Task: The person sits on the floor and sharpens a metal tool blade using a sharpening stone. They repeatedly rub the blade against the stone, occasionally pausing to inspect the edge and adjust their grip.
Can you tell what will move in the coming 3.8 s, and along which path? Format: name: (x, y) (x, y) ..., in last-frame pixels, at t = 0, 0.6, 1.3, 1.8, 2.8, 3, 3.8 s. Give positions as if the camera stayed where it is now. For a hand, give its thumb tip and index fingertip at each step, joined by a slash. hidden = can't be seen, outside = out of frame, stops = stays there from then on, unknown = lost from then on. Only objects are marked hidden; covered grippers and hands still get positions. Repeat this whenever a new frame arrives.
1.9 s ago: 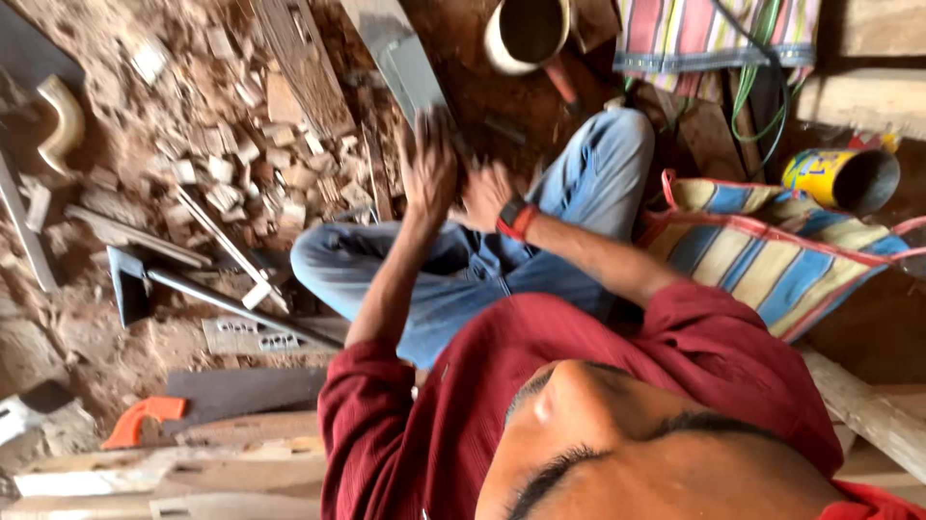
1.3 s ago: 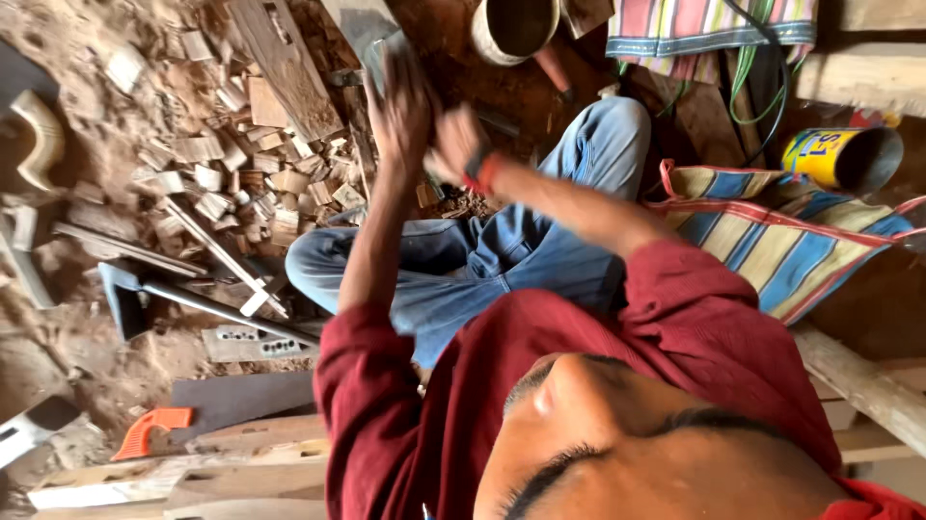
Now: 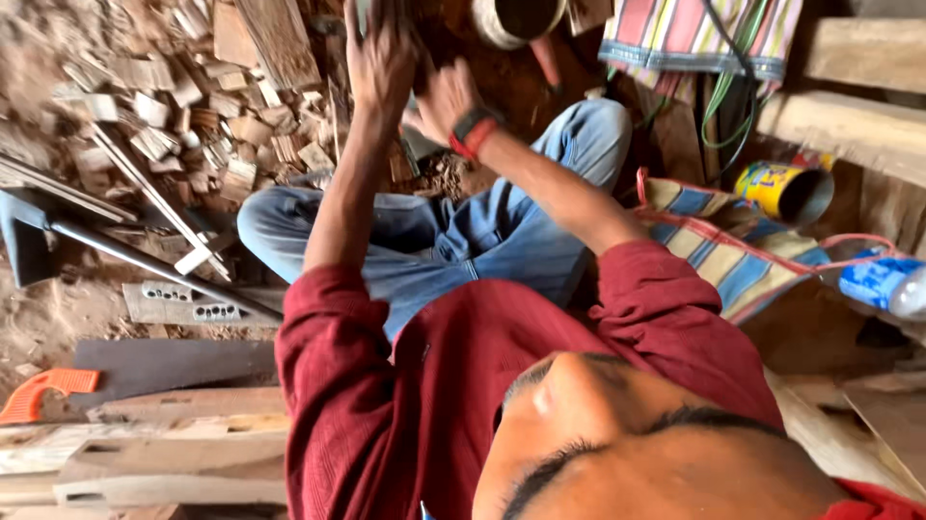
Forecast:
perforated metal blade holder: hidden hidden hidden hidden hidden (483, 84) (478, 136)
flat steel planer blade: hidden hidden outside (379, 32) (371, 109) (365, 120) hidden
right hand: (395, 105)/(424, 88) (397, 112)/(415, 71) (371, 79)/outside (481, 49)/(493, 21) unknown

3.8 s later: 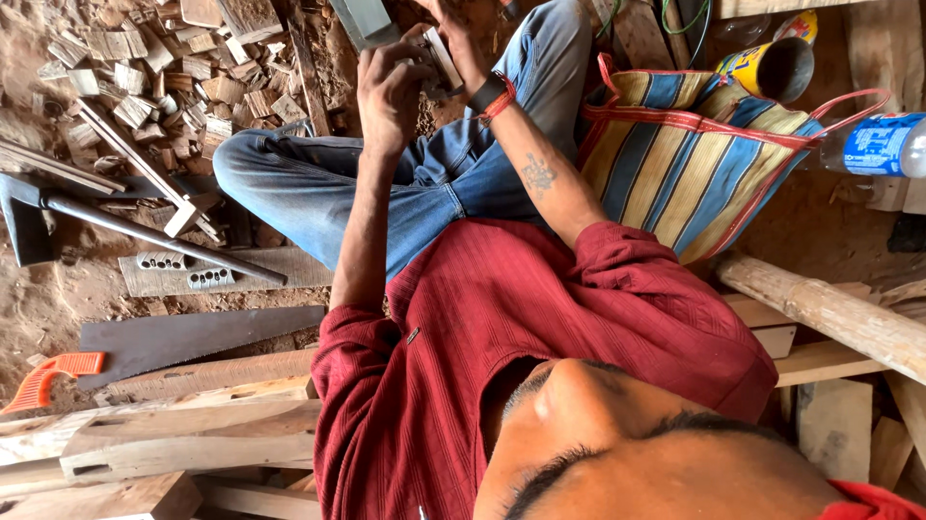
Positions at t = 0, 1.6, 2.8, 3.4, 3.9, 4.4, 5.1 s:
perforated metal blade holder: (440, 61) (436, 56) (474, 59) (477, 80) (488, 66) (479, 67) (463, 74)
left hand: (424, 70)/(427, 73) (423, 92)/(421, 81) (493, 120)/(470, 105) (442, 67)/(392, 10) unknown
right hand: outside (459, 7)/outside (491, 18)/(472, 50) (490, 34)/(466, 58) (492, 20)/(475, 28) (481, 18)/(462, 23) (467, 19)/(445, 29)

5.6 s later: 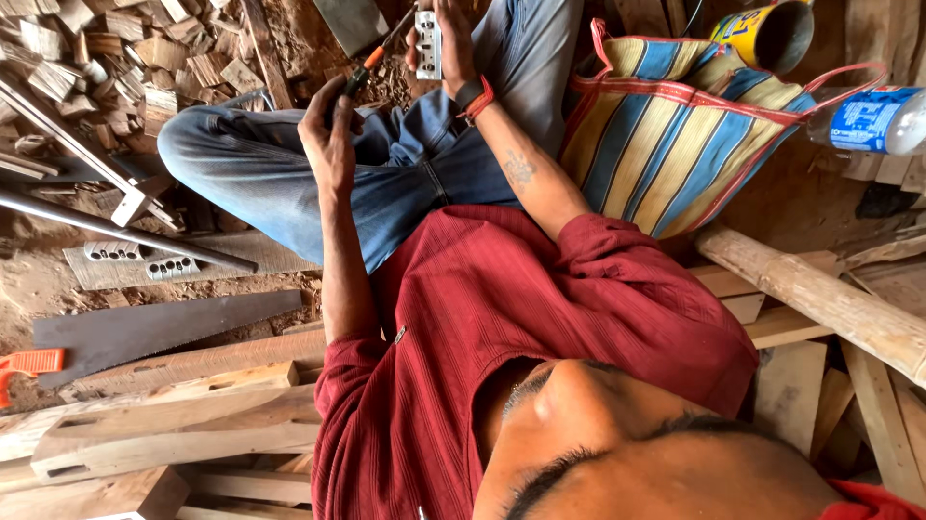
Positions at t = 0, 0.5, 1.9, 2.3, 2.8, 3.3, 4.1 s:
perforated metal blade holder: (428, 45) (426, 46) (418, 60) (413, 65) (426, 48) stops
screwdriver with green and orange handle: (372, 61) (380, 70) (393, 16) (386, 21) (372, 47) (381, 43) (416, 18)
left hand: (344, 95)/(341, 75) (350, 98)/(350, 85) outside/(374, 10) outside/(366, 8) (303, 24)/(351, 45) (307, 17)/(356, 45) (417, 26)/outside
right hand: outside outside outside/(399, 6) outside/(390, 11) outside outside outside

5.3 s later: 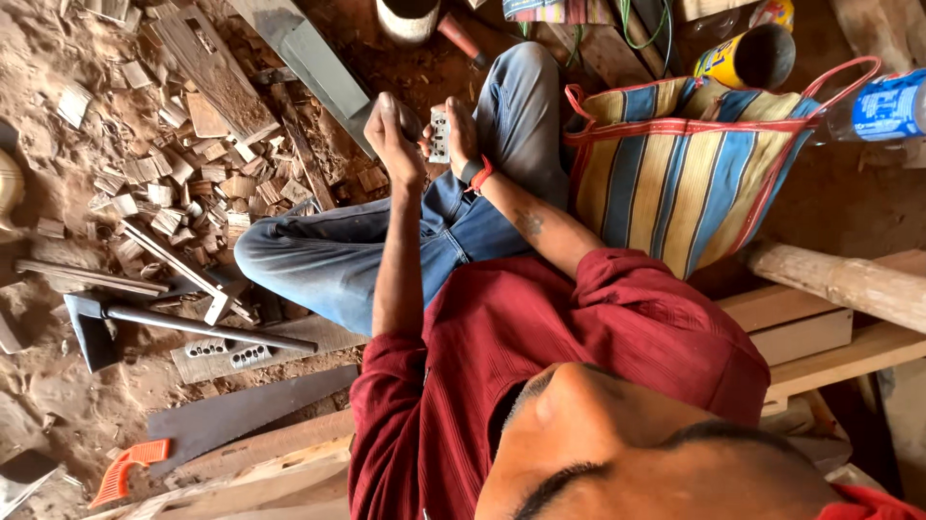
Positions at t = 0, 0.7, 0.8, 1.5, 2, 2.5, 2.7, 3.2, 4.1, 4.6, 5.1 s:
screwdriver with green and orange handle: (414, 136) (381, 148) (372, 154) (385, 177) (391, 177) (394, 178) (412, 176) (426, 203) (414, 202) (405, 186) (403, 185)
left hand: (381, 96)/(403, 126) (321, 145)/(366, 158) (286, 169)/(336, 179) (295, 185)/(338, 200) (301, 179)/(340, 197) (326, 176)/(358, 187) (390, 177)/(393, 181) (420, 208)/(423, 219) (410, 206)/(411, 207) (412, 192)/(402, 184) (397, 202)/(402, 183)
right hand: (449, 83)/(429, 97) (461, 81)/(439, 85) (452, 83)/(431, 96) (433, 90)/(423, 124) (428, 97)/(419, 129) (423, 94)/(425, 129) (417, 92)/(419, 125) (404, 108)/(415, 144) (413, 98)/(409, 137) (412, 102)/(418, 143) (408, 116)/(420, 146)

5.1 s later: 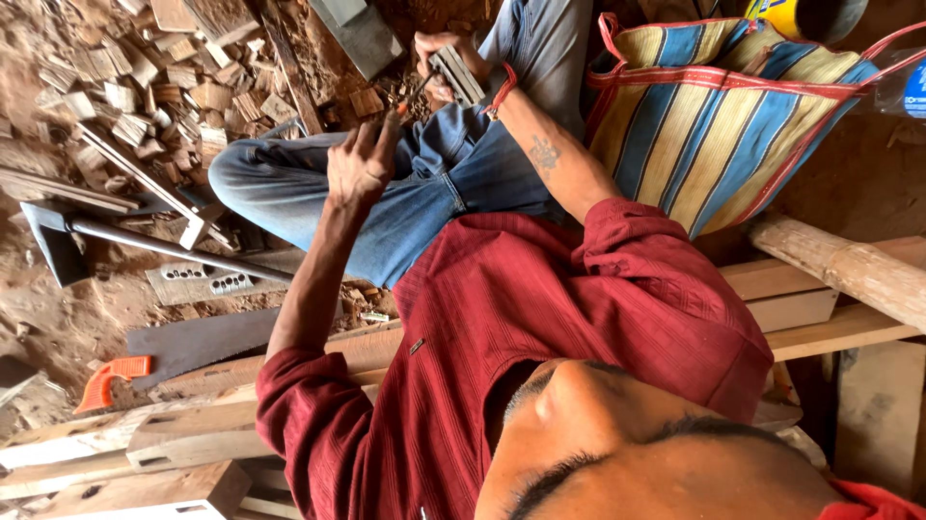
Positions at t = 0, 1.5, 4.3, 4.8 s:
screwdriver with green and orange handle: (399, 111) hidden (346, 64) (346, 64)
left hand: (391, 131)/(398, 109) (390, 89)/(348, 41) outside outside
right hand: (410, 28)/(423, 67) outside/(413, 24) (327, 43)/(370, 39) (346, 53)/(382, 32)

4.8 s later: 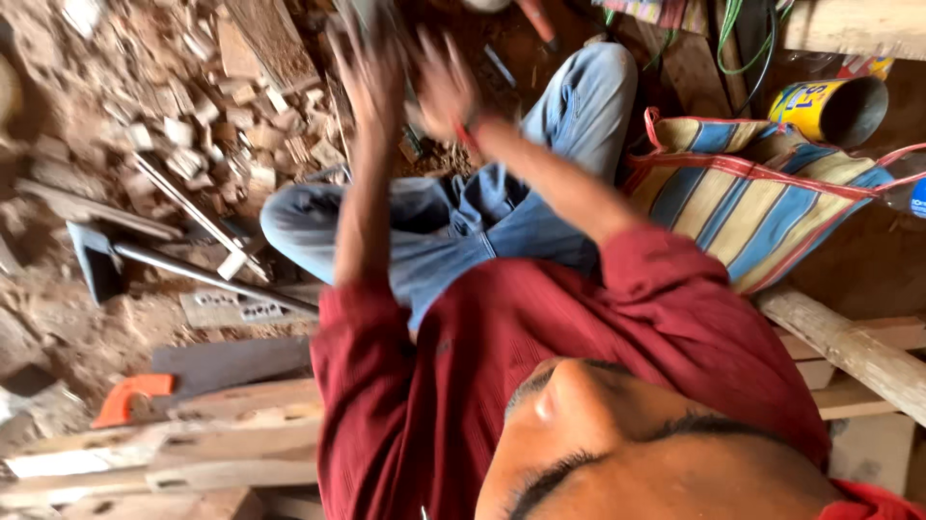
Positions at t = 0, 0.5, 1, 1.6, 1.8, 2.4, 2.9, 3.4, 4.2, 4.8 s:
left hand: (385, 48)/outside (398, 48)/(386, 1) (406, 72)/(392, 28) (388, 34)/outside (401, 53)/(388, 8) (413, 65)/(401, 18) (389, 48)/outside (387, 42)/outside (402, 61)/(386, 12) (381, 24)/outside
right hand: (397, 107)/(430, 88) (396, 106)/(409, 63) (396, 136)/(415, 112) (390, 83)/(419, 76) (395, 113)/(406, 68) (408, 130)/(426, 106) (391, 116)/(412, 101) (384, 105)/(399, 85) (402, 127)/(420, 124) (387, 85)/(393, 62)

